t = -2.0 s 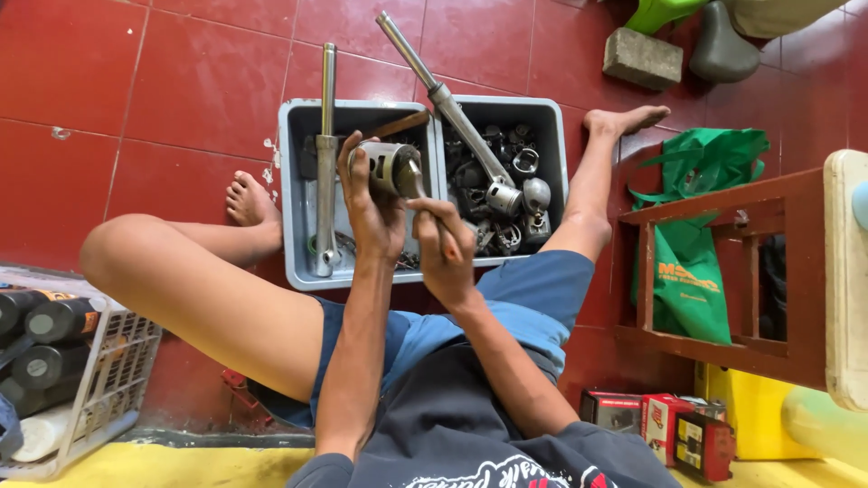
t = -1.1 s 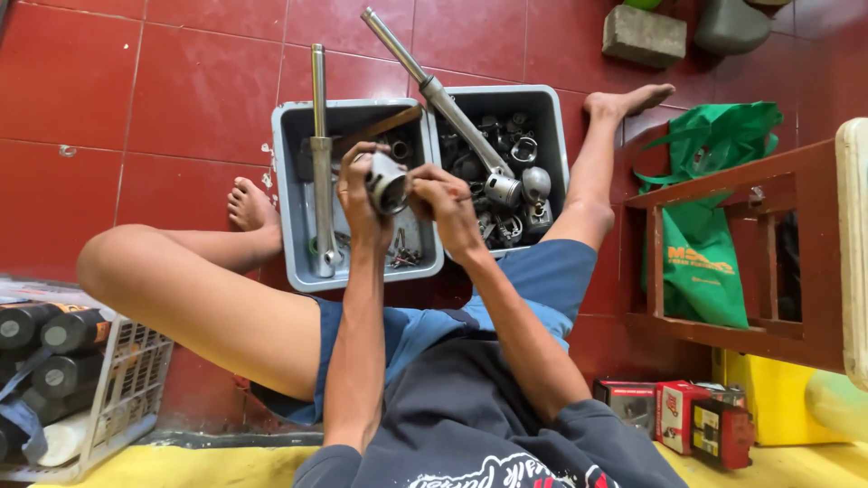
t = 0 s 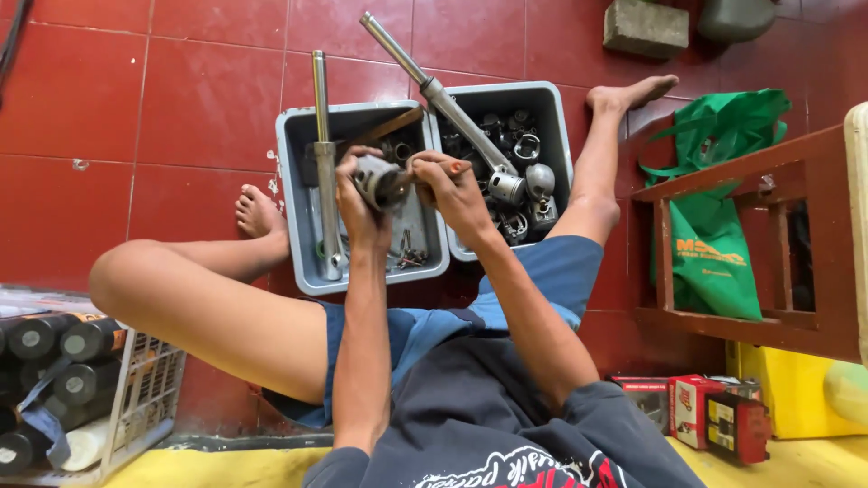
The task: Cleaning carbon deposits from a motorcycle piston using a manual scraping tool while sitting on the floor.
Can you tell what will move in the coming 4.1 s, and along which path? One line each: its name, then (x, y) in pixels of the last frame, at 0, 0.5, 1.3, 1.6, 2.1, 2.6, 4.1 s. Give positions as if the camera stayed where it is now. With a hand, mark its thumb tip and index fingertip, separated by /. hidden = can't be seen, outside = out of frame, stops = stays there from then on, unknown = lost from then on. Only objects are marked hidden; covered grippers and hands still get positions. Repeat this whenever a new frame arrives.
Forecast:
silver piston with port holes: (380, 182) (388, 183) (385, 170) (355, 146) (381, 153) (365, 149) (375, 146)
silver piston with stained skirt: (506, 186) (506, 186) (506, 186) (506, 186) (506, 186) (506, 186) (461, 191)
paintbrush with orange-tipped wooden handle: (431, 174) (428, 198) (434, 172) (453, 166) (469, 201) (468, 210) hidden
left hand: (351, 161)/(368, 154) (358, 165)/(363, 152) (360, 143)/(372, 135) (317, 135)/(330, 126) (356, 153)/(365, 161) (377, 174)/(356, 150) (466, 232)/(470, 146)
right hand: (417, 165)/(406, 177) (418, 192)/(406, 201) (417, 166)/(408, 178) (463, 164)/(457, 165) (472, 195)/(464, 197) (473, 204)/(467, 204) (460, 218)/(459, 184)

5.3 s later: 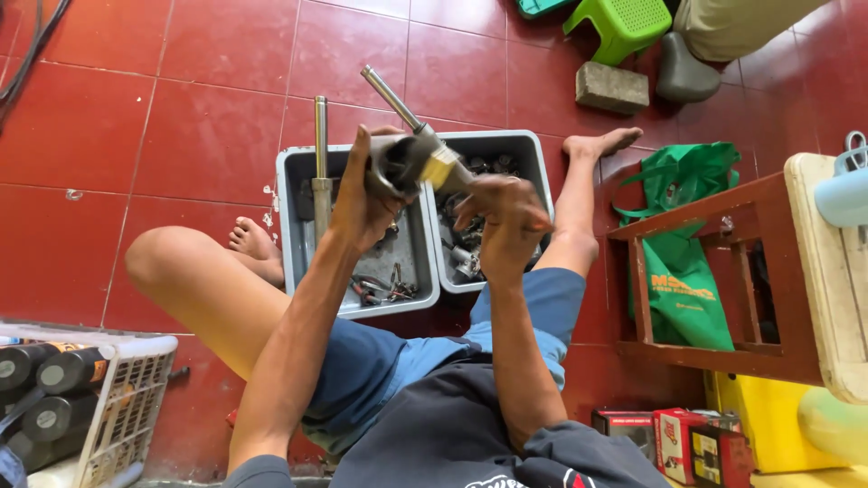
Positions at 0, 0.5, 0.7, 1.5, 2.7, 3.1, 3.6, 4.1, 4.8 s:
silver piston with stained skirt: (393, 163) (388, 151) (396, 148) (380, 147) (329, 133) (317, 140) (227, 141) (321, 175) (354, 272)
paintbrush with orange-tipped wooden handle: (468, 183) (500, 177) (487, 177) (481, 161) (375, 200) (412, 224) stops
dark-handled pliers: (370, 287) (370, 287) (370, 287) (370, 287) (370, 287) (370, 287) (370, 287) (370, 287) (391, 279)
left hand: (361, 125)/(403, 134) (354, 123)/(377, 117) (365, 126)/(383, 116) (370, 139)/(370, 122) (310, 114)/(331, 115) (283, 122)/(299, 118) (215, 168)/(171, 146) (349, 169)/(327, 160) (375, 260)/(357, 265)
right hand: (514, 185)/(474, 185) (544, 187)/(508, 184) (526, 178)/(493, 172) (496, 171)/(478, 167) (384, 192)/(367, 190) (404, 215)/(406, 214) (409, 216)/(408, 192) (385, 299)/(383, 285) (406, 288)/(397, 284)

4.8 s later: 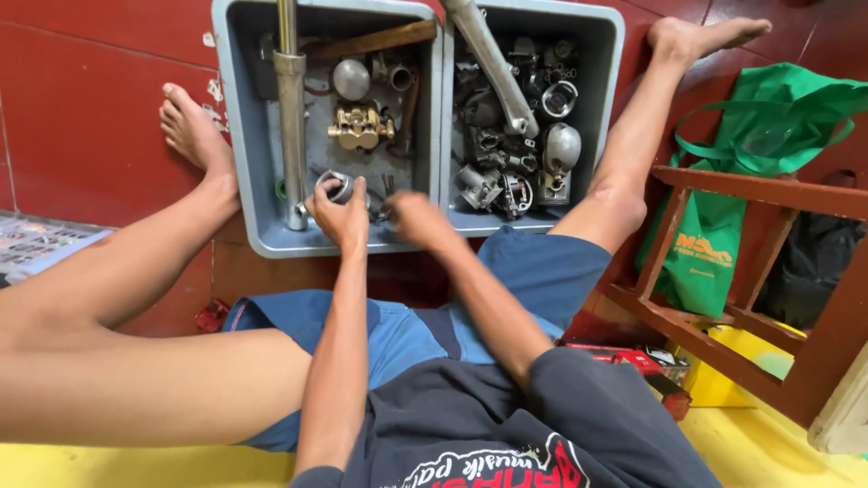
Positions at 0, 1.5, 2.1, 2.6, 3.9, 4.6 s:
silver piston with stained skirt: (334, 188) (344, 186) (342, 186) (344, 188) (357, 175) outside
grey metal carburetor: (479, 186) (550, 106) (574, 96) stops
dark-handled pliers: (378, 206) hidden hidden hidden hidden (344, 194)
left hand: (360, 181)/(337, 183) (367, 181)/(350, 182) (366, 180)/(349, 182) (371, 184)/(349, 186) (342, 147)/(348, 156) outside
right hand: (396, 220)/(386, 211) (579, 121)/(574, 103) (610, 79)/(602, 93) (465, 196)/(475, 190) (463, 190)/(473, 185) (360, 214)/(363, 184)

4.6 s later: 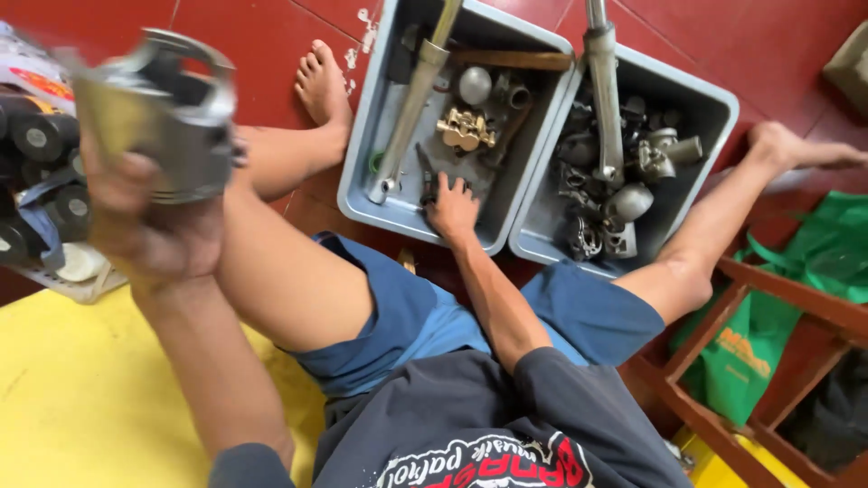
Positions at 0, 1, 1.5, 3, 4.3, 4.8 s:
silver piston with stained skirt: (163, 119) (396, 205) (167, 336) outside (501, 165) (384, 103)
long brown wooden-handled tool: (509, 60) hidden hidden (501, 59) (616, 314) (498, 77)
left hand: (148, 164)/(98, 55) (428, 253)/(418, 134) (141, 360)/(148, 331) outside (456, 148)/(492, 111) (351, 105)/(358, 73)
right hand: (430, 203)/(442, 177) (490, 111)/(494, 114) (202, 301)/(207, 288) (518, 73)/(517, 63) (576, 286)/(558, 321) (508, 111)/(510, 113)

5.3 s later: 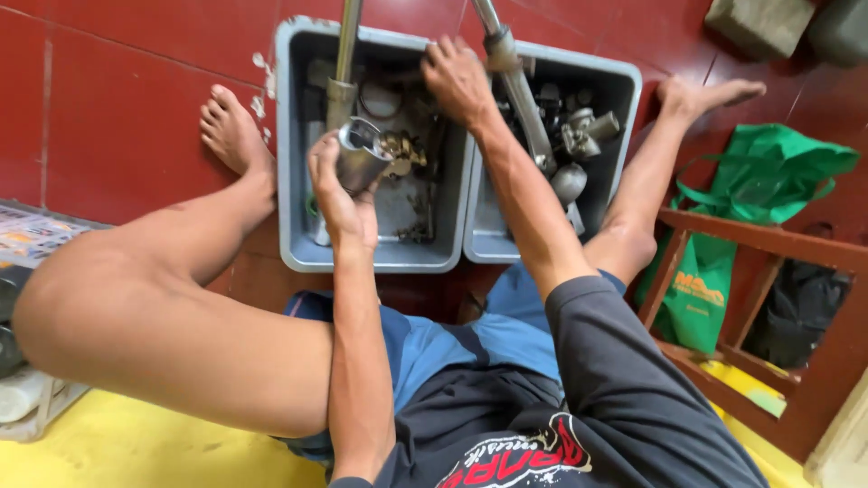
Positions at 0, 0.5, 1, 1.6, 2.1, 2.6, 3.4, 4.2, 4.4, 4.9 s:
silver piston with stained skirt: (359, 156) (341, 163) (374, 198) (230, 204) (270, 180) (458, 221) (502, 263) (508, 321) (493, 331) (484, 316)
paintbrush with orange-tipped wooden handle: (435, 146) (435, 146) (435, 146) (435, 146) (435, 146) (567, 243) (590, 328) (575, 307) (565, 325) (526, 358)
long brown wooden-handled tool: (441, 65) (464, 67) stops
left hand: (332, 143)/(335, 135) (309, 150)/(316, 149) (331, 183)/(344, 159) (206, 245)/(206, 182) (239, 202)/(230, 164) (433, 213)/(445, 193) (504, 262)/(501, 229) (494, 293)/(509, 282) (481, 297)/(519, 287) (477, 265)/(529, 271)
right hand: (431, 72)/(431, 69) (424, 216)/(426, 208) (422, 223)/(427, 217) (420, 219)/(420, 211) (424, 183)/(421, 182) (602, 237)/(587, 248) (560, 337)/(596, 335) (580, 308)/(556, 304) (570, 325)/(543, 314) (508, 358)/(509, 359)

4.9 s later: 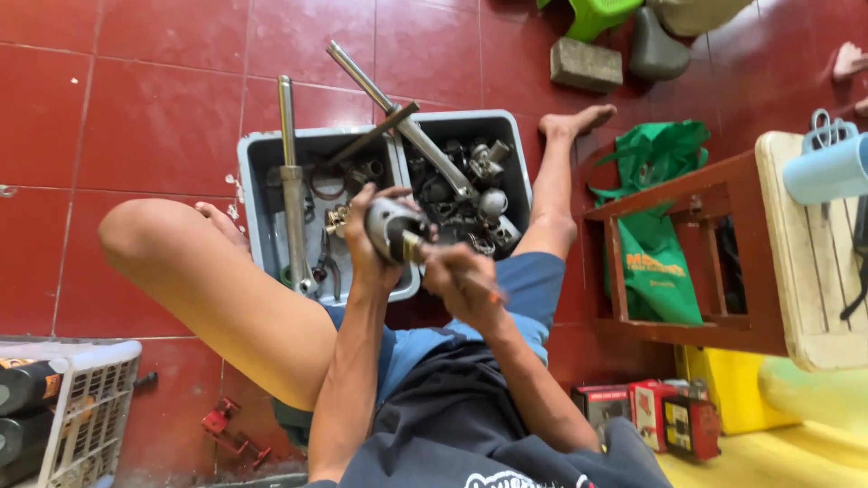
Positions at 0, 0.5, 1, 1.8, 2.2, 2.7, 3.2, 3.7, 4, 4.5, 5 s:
silver piston with stained skirt: (393, 228) (392, 210) (397, 212) (392, 212) (387, 217) (395, 205) (386, 208) (382, 199) (382, 206) (399, 209) (389, 209)
paintbrush with orange-tipped wooden handle: (445, 264) (462, 198) (447, 223) (447, 242) (447, 229) (458, 206) (432, 252) (447, 244) (446, 228) (472, 190) (461, 205)
left hand: (370, 183)/(412, 184) (364, 187)/(382, 165) (365, 183)/(386, 165) (335, 189)/(380, 181) (384, 199)/(382, 177) (359, 187)/(388, 179) (369, 188)/(389, 180) (351, 182)/(367, 161) (383, 194)/(382, 181) (388, 201)/(393, 195) (389, 197)/(375, 163)
right hand: (426, 262)/(427, 262) (442, 202)/(436, 201) (420, 223)/(411, 204) (420, 235)/(410, 228) (427, 232)/(426, 222) (426, 203)/(424, 190) (392, 250)/(393, 238) (416, 238)/(412, 222) (420, 225)/(420, 222) (458, 185)/(462, 194) (451, 193)/(450, 202)

